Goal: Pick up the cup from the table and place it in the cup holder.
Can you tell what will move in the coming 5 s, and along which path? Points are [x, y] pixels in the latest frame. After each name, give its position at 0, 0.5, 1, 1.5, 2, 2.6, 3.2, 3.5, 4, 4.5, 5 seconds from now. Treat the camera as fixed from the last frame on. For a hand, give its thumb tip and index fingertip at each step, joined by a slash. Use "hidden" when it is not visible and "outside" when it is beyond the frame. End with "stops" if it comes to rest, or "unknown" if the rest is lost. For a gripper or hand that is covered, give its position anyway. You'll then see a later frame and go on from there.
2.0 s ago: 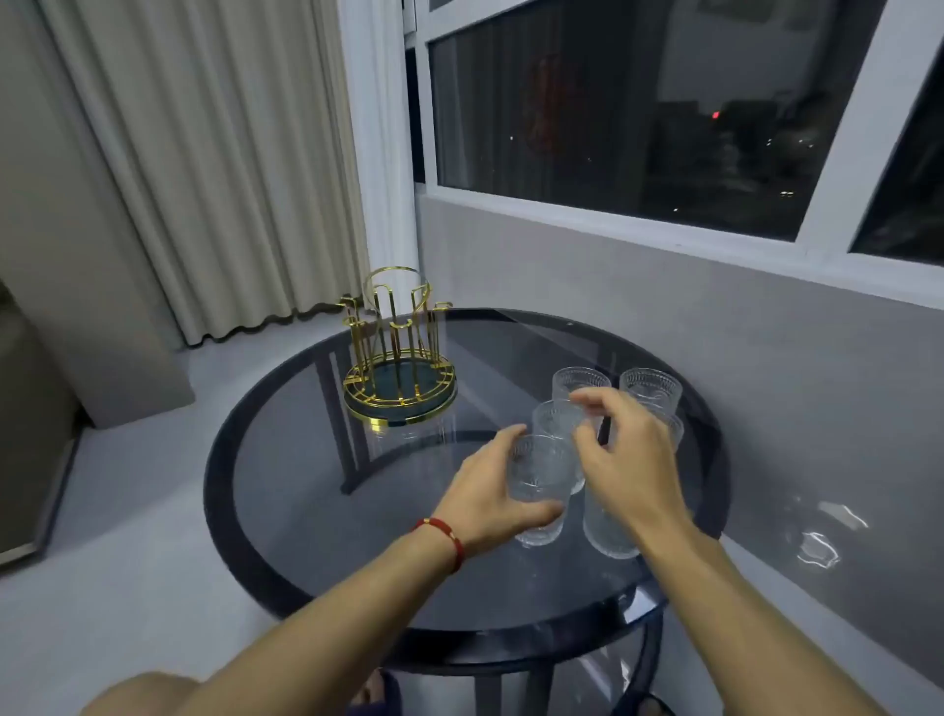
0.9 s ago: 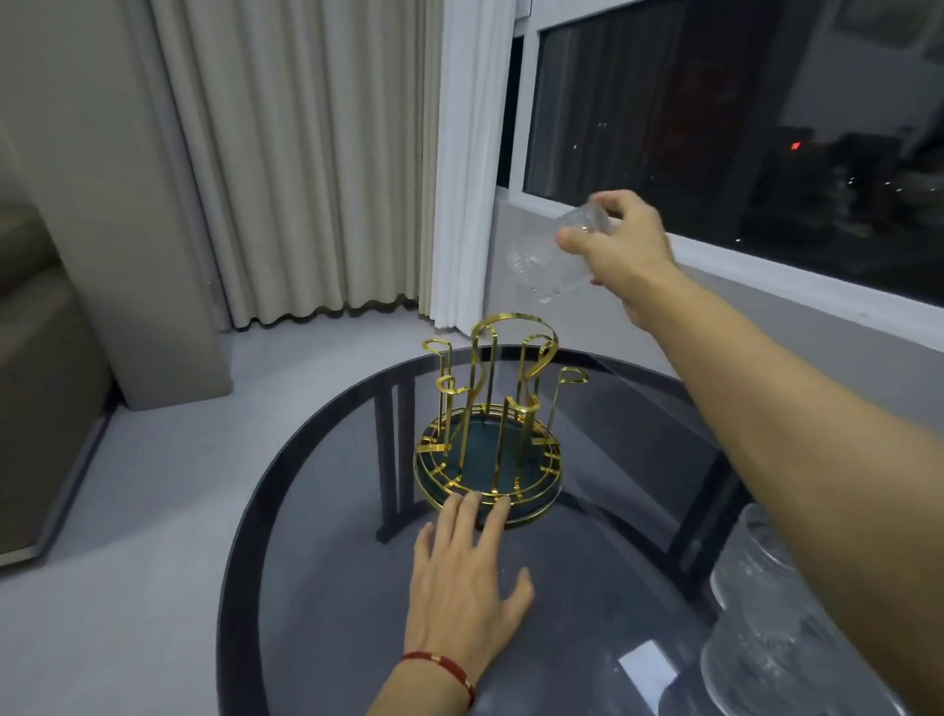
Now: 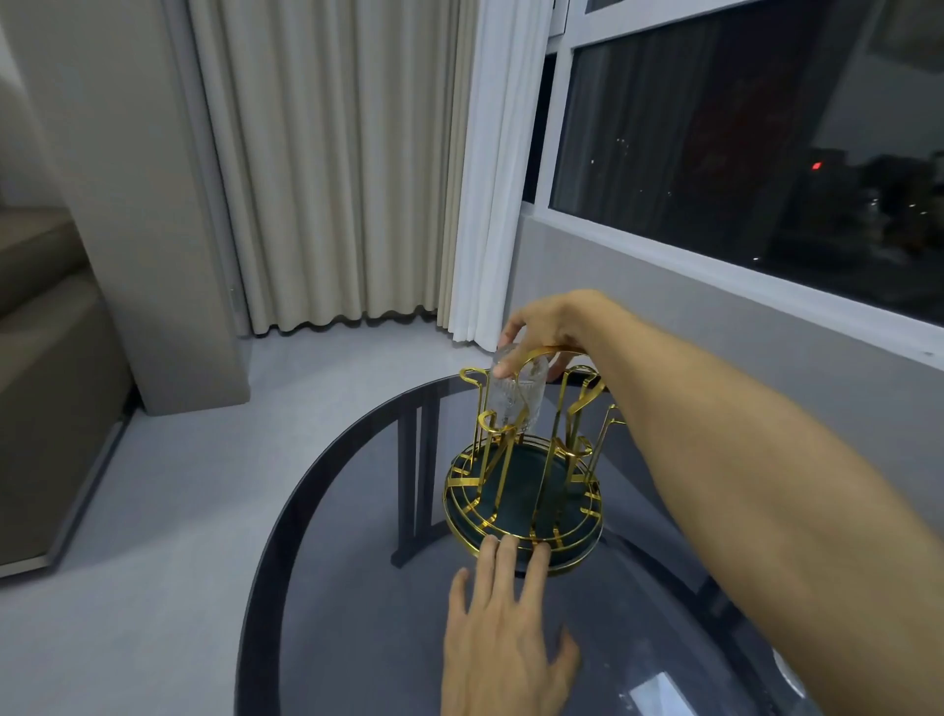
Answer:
clear textured glass cup: outside outside outside outside [676, 654] [761, 423] [607, 358] [582, 388] [573, 398] stops
left hand: [576, 677]/[545, 583] [630, 643]/[608, 558] outside/[851, 644] outside/[803, 626] [747, 679]/[641, 575] [595, 628]/[574, 552] [587, 632]/[569, 553] [586, 629]/[570, 549] [580, 623]/[565, 548] outside/[705, 628] outside
right hand: [494, 381]/[503, 355] [679, 389]/[662, 383] outside outside [757, 677]/[733, 622] [788, 413]/[832, 390] [615, 360]/[612, 309] [596, 392]/[577, 335] [622, 393]/[610, 347] [889, 615]/[861, 519] outside

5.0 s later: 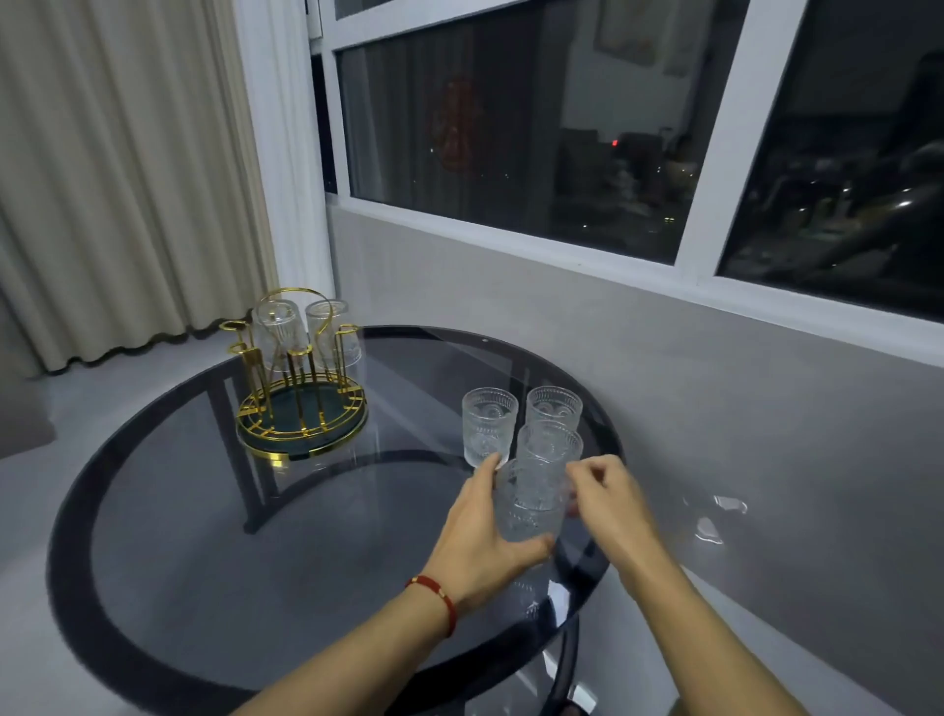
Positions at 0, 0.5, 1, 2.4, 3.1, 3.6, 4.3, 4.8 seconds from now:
clear textured glass cup: [529, 505] [450, 517] [363, 445] [243, 344] [242, 353] stops
clear textured glass cup: [547, 453] [547, 453] [547, 453] [547, 453] [547, 453] [546, 468] [440, 464] [370, 420]
left hand: [555, 541]/[510, 453] [468, 537]/[456, 465] [338, 439]/[331, 418] [312, 476]/[296, 425] [318, 479]/[301, 425] [466, 506]/[455, 437] [460, 475]/[425, 410] [359, 408]/[333, 375]
right hand: [568, 464]/[568, 475] [483, 474]/[475, 487] [385, 434]/[368, 445] [221, 327]/[241, 307] [283, 378]/[289, 366] [510, 468]/[596, 415] [428, 511]/[432, 429] [397, 405]/[393, 401]

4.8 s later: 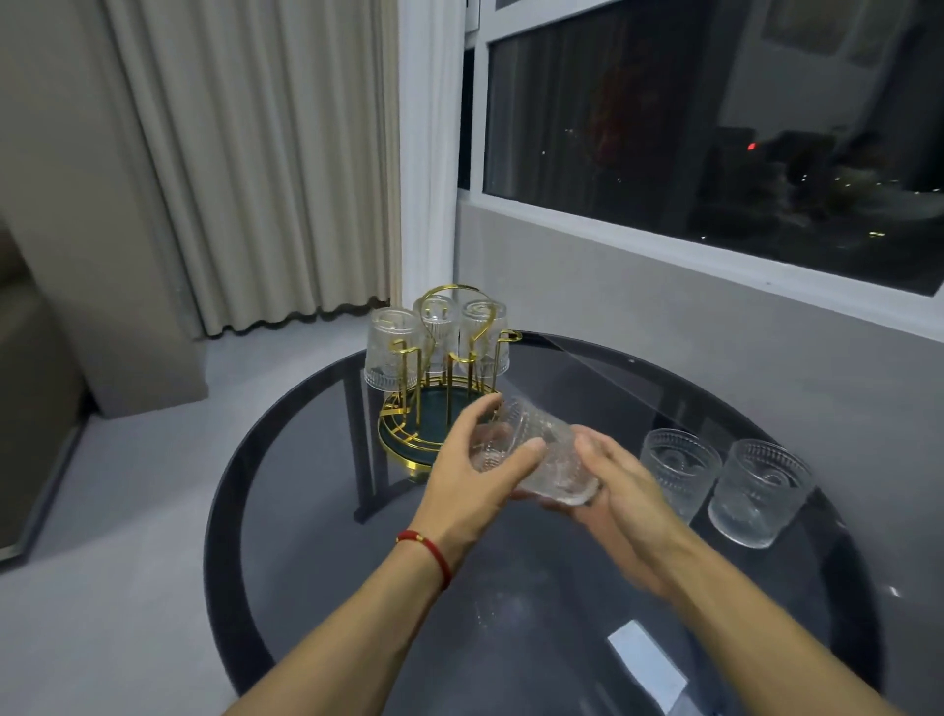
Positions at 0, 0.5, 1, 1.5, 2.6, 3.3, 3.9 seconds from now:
clear textured glass cup: [534, 450] [533, 315] [506, 359] [502, 363] [508, 370] stops
clear textured glass cup: [677, 474] [677, 474] [677, 474] [677, 474] [634, 530] [537, 466] [409, 336]
left hand: [542, 441]/[504, 393] [490, 498]/[471, 433] [487, 496]/[467, 436] [486, 495]/[473, 435] [677, 551]/[630, 468] [491, 480]/[475, 448] [481, 498]/[452, 439]
right hand: [572, 438]/[558, 430] [529, 293]/[562, 258] [485, 346]/[514, 302] [513, 378]/[528, 329] [714, 509]/[704, 478] [537, 461]/[563, 436] [387, 328]/[421, 273]

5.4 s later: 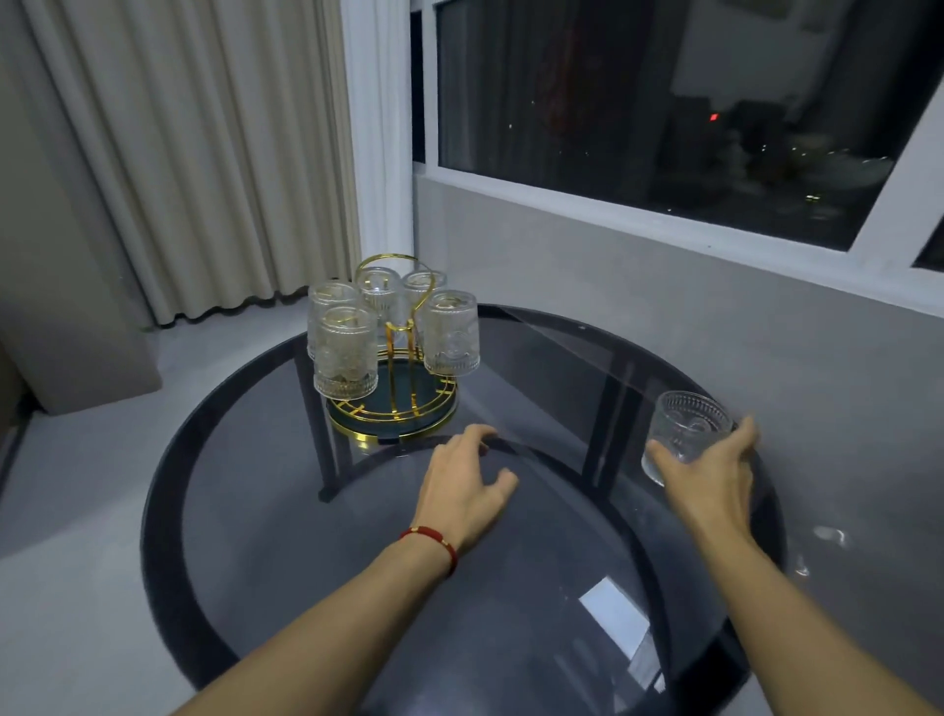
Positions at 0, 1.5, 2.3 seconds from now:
clear textured glass cup: [683, 438] [509, 407] [406, 325]
left hand: [507, 469]/[497, 432] [417, 453]/[406, 414] [408, 460]/[400, 419]
right hand: [651, 448]/[741, 419] [511, 395]/[550, 359] [384, 301]/[413, 273]

